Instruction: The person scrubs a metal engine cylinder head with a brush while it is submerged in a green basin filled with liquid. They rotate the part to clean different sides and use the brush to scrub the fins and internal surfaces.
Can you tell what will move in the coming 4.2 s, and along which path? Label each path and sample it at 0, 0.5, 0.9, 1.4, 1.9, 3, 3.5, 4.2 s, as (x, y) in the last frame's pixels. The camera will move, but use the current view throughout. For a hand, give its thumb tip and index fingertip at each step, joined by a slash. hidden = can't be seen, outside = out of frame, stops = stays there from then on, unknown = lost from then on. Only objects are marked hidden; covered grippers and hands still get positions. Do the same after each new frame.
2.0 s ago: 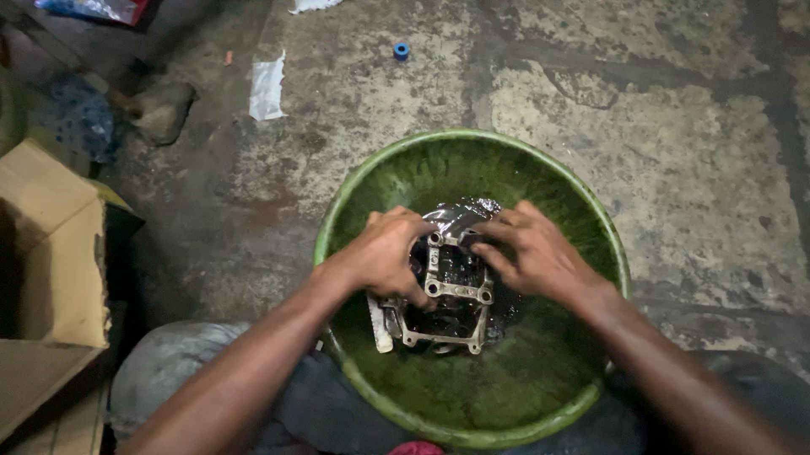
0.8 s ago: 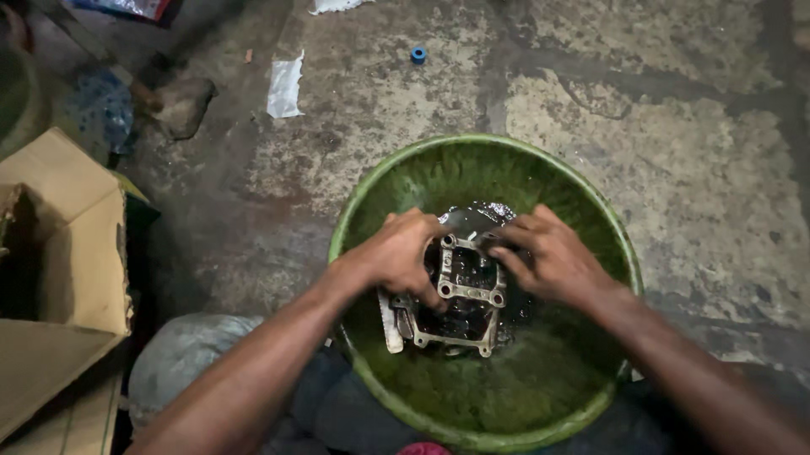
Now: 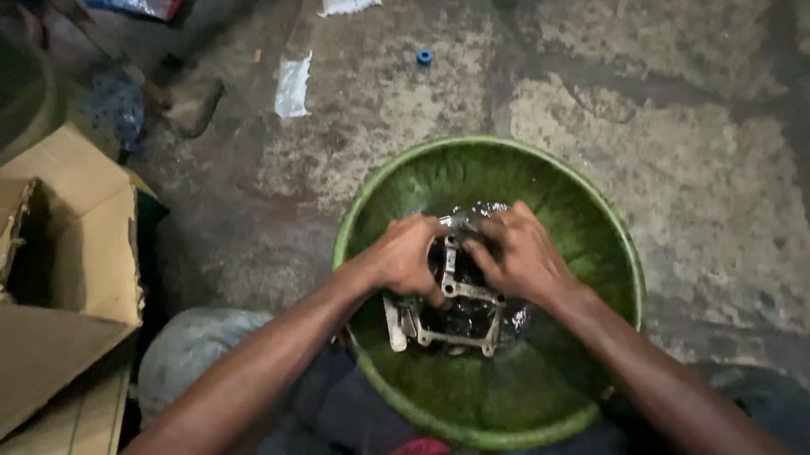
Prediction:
small dark scrubbing brush: (468, 231) (470, 232) (502, 217) (523, 264) (454, 252) (454, 245) (453, 256) (471, 273)
right hand: (473, 247)/(474, 229) (470, 243)/(482, 241) (490, 223)/(496, 206) (519, 275)/(522, 268) (459, 266)/(458, 245) (460, 255)/(455, 230) (463, 276)/(456, 253) (476, 290)/(468, 264)

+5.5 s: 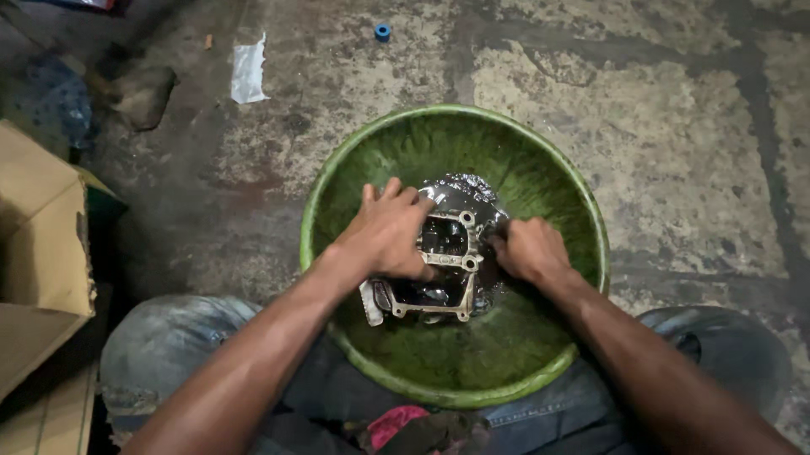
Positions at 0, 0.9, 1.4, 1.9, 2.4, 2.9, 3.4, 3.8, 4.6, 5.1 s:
finned metal engine cylinder head: (428, 265) (426, 265) (426, 267) (426, 266) (428, 269) (422, 268) (446, 257) (438, 256) (429, 261) (435, 253)
small dark scrubbing brush: (496, 236) (493, 281) (493, 274) (487, 300) (496, 275) (501, 242) (522, 209) (496, 232) (482, 276) (478, 279)
left hand: (429, 279)/(425, 204) (432, 276)/(429, 214) (432, 278)/(433, 213) (433, 277)/(433, 213) (433, 276)/(427, 218) (427, 273)/(436, 223) (438, 267)/(442, 193) (421, 261)/(429, 193) (416, 255)/(437, 197) (413, 238)/(431, 185)
right hand: (492, 242)/(507, 240) (483, 288)/(494, 280) (483, 277)/(494, 265) (473, 307)/(485, 293) (489, 279)/(497, 269) (499, 256)/(513, 251) (518, 221)/(529, 200) (510, 236)/(494, 220) (523, 292)/(479, 268) (527, 294)/(479, 272)

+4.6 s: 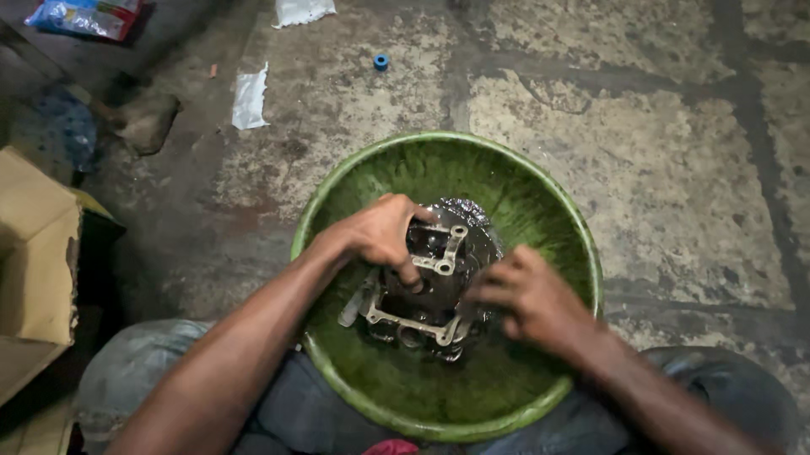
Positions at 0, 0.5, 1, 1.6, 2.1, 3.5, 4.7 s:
finned metal engine cylinder head: (420, 288) (427, 280) (432, 275) (437, 274) (453, 289) (447, 318) (424, 263)
small dark scrubbing brush: (473, 305) (468, 307) (500, 246) (507, 242) (519, 234) (503, 237) (489, 235)
left hand: (407, 282)/(430, 225) (405, 265)/(425, 214) (406, 261)/(424, 210) (423, 240)/(419, 213) (442, 254)/(437, 222) (456, 290)/(468, 268) (431, 297)/(425, 212)
right hand: (514, 321)/(470, 296) (516, 323)/(468, 300) (525, 259)/(504, 235) (503, 247)/(530, 244) (520, 243)/(521, 235) (498, 248)/(509, 233) (493, 243)/(490, 226)

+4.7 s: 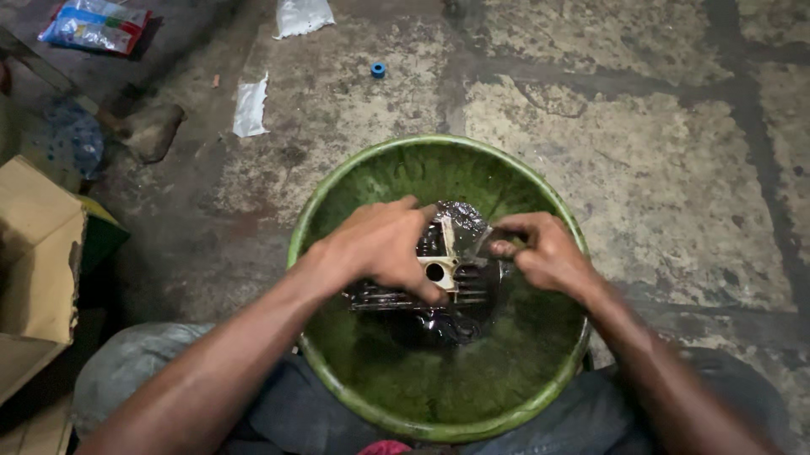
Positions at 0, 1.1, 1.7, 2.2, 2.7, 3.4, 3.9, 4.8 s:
finned metal engine cylinder head: (424, 268) (424, 269) (425, 266) (426, 268) (430, 270) (439, 280) (438, 281) (442, 287)
small dark scrubbing brush: (491, 240) (488, 248) (480, 251) (479, 246) (490, 249) (479, 223) (473, 239) (483, 233)
left hand: (431, 302)/(426, 218) (433, 299)/(433, 214) (431, 301)/(433, 214) (432, 305)/(428, 217) (439, 312)/(433, 216) (450, 317)/(448, 228) (448, 319)/(452, 237) (448, 326)/(449, 242)
right hand: (495, 248)/(492, 231) (496, 256)/(493, 236) (504, 272)/(485, 242) (514, 262)/(479, 241) (514, 261)/(490, 236) (490, 226)/(482, 204) (499, 249)/(483, 232) (491, 240)/(491, 219)

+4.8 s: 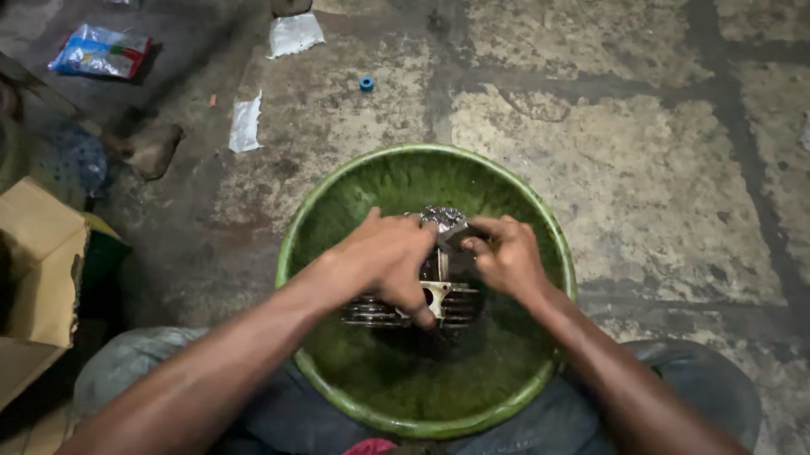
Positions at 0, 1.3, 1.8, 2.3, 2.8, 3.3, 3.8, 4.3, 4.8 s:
finned metal engine cylinder head: (418, 287) (414, 288) (419, 275) (412, 269) (402, 266) (413, 263) (407, 267) stops
small dark scrubbing brush: (463, 236) (490, 240) (478, 227) (453, 243) (426, 248) (453, 247) (418, 252) (434, 256) (421, 246)
left hand: (422, 323)/(425, 244) (404, 330)/(444, 243) (392, 321)/(416, 223) (389, 309)/(413, 217) (359, 300)/(391, 213) (363, 304)/(390, 209) (369, 314)/(390, 206) (357, 313)/(393, 206) (362, 315)/(400, 210)
right hand: (471, 243)/(471, 223) (489, 250)/(489, 225) (483, 233)/(480, 214) (463, 249)/(454, 235) (438, 257)/(435, 238) (458, 250)/(450, 238) (431, 262)/(420, 242) (461, 272)/(432, 250) (450, 259)/(420, 240)

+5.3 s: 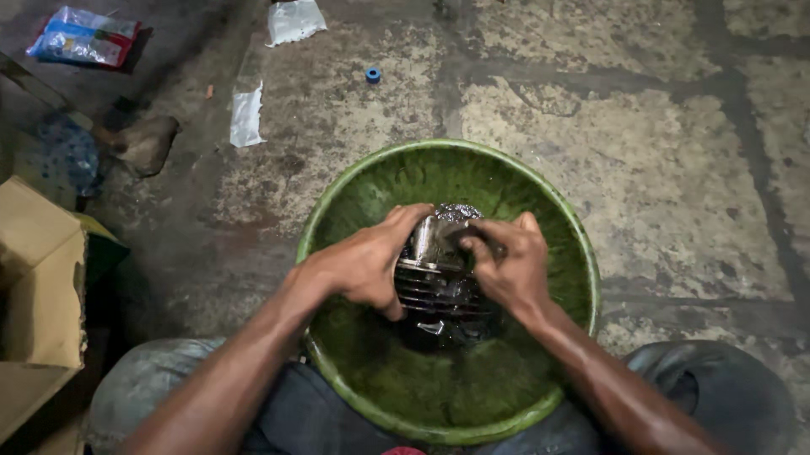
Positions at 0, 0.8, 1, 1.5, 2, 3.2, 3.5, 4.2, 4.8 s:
small dark scrubbing brush: (461, 236) (446, 231) (491, 246) (467, 237) (479, 241) (498, 225) (498, 267) (447, 260) (460, 261)
left hand: (399, 315)/(427, 203) (400, 316)/(434, 205) (401, 326)/(434, 210) (390, 318)/(420, 205) (390, 318)/(416, 210) (382, 318)/(416, 209) (381, 320)/(417, 206) (389, 321)/(423, 206) (374, 319)/(413, 207)
right hand: (469, 243)/(465, 228) (449, 245)/(457, 227) (482, 250)/(493, 240) (465, 248)/(472, 228) (473, 249)/(481, 229) (490, 233)/(514, 217) (498, 289)/(505, 278) (459, 275)/(450, 249) (499, 296)/(456, 253)

